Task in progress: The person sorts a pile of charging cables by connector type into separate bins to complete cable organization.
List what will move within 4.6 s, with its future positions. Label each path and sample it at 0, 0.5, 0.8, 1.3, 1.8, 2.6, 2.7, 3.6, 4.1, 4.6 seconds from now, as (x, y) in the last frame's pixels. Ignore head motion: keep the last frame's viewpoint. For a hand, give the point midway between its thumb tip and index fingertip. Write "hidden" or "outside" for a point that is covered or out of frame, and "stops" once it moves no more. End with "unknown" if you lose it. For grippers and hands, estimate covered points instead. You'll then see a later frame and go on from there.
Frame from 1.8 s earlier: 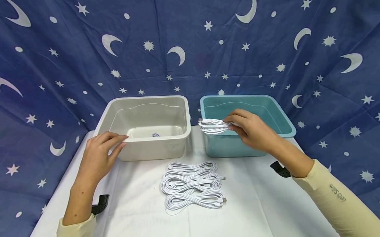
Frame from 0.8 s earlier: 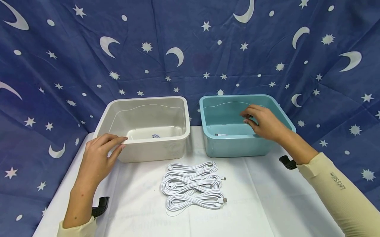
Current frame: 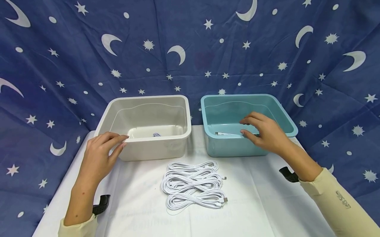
right hand: (240, 129) (237, 139) (234, 145) (223, 165) (209, 179) (196, 198) (195, 200) (196, 203) stops

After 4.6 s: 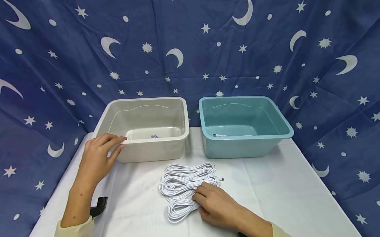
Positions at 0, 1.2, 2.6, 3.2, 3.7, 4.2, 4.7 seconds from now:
coiled white charging cable: (195, 204) (206, 182) (229, 135) (234, 122) (238, 122) (235, 136) (235, 136)
right hand: (196, 203) (210, 180) (230, 134) (236, 121) (239, 121) stops

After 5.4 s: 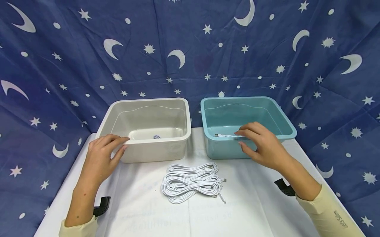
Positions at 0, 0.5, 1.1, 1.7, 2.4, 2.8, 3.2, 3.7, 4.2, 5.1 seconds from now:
coiled white charging cable: (192, 186) (192, 186) (192, 186) (191, 185) (191, 187) (193, 185) (196, 182) (200, 175) (210, 165) (243, 121)
right hand: (237, 139) (221, 161) (197, 179) (192, 186) (192, 185) (194, 182) (197, 179) (201, 173) (213, 161) (245, 120)

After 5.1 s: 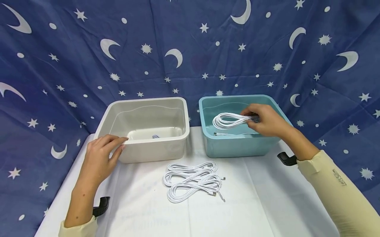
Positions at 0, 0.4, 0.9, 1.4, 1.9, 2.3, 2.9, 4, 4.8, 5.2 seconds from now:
coiled white charging cable: (240, 119) (239, 123) (233, 134) stops
right hand: (243, 119) (242, 122) (240, 120) (237, 128) (233, 141) (226, 156) (208, 173) (195, 187) (197, 187) (198, 185)

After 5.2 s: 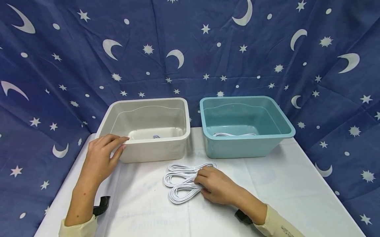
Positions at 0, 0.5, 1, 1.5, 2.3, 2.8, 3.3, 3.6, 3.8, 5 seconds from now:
coiled white charging cable: (195, 187) (199, 184) (206, 177) (223, 150) (239, 117) (237, 123) (233, 132) stops
right hand: (198, 186) (203, 182) (209, 175) (227, 148) (240, 116) (238, 122) (237, 126) (236, 124) (237, 125) (228, 148)

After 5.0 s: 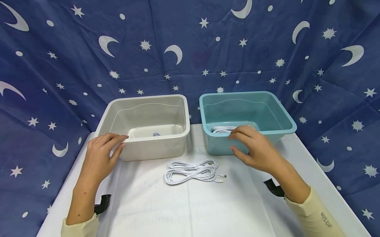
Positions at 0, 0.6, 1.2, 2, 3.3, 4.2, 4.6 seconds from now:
coiled white charging cable: (191, 175) (191, 175) (190, 175) (190, 175) (191, 178) (198, 169) (201, 164)
right hand: (228, 145) (206, 163) (193, 173) (191, 177) (195, 176) (202, 167) (206, 159)

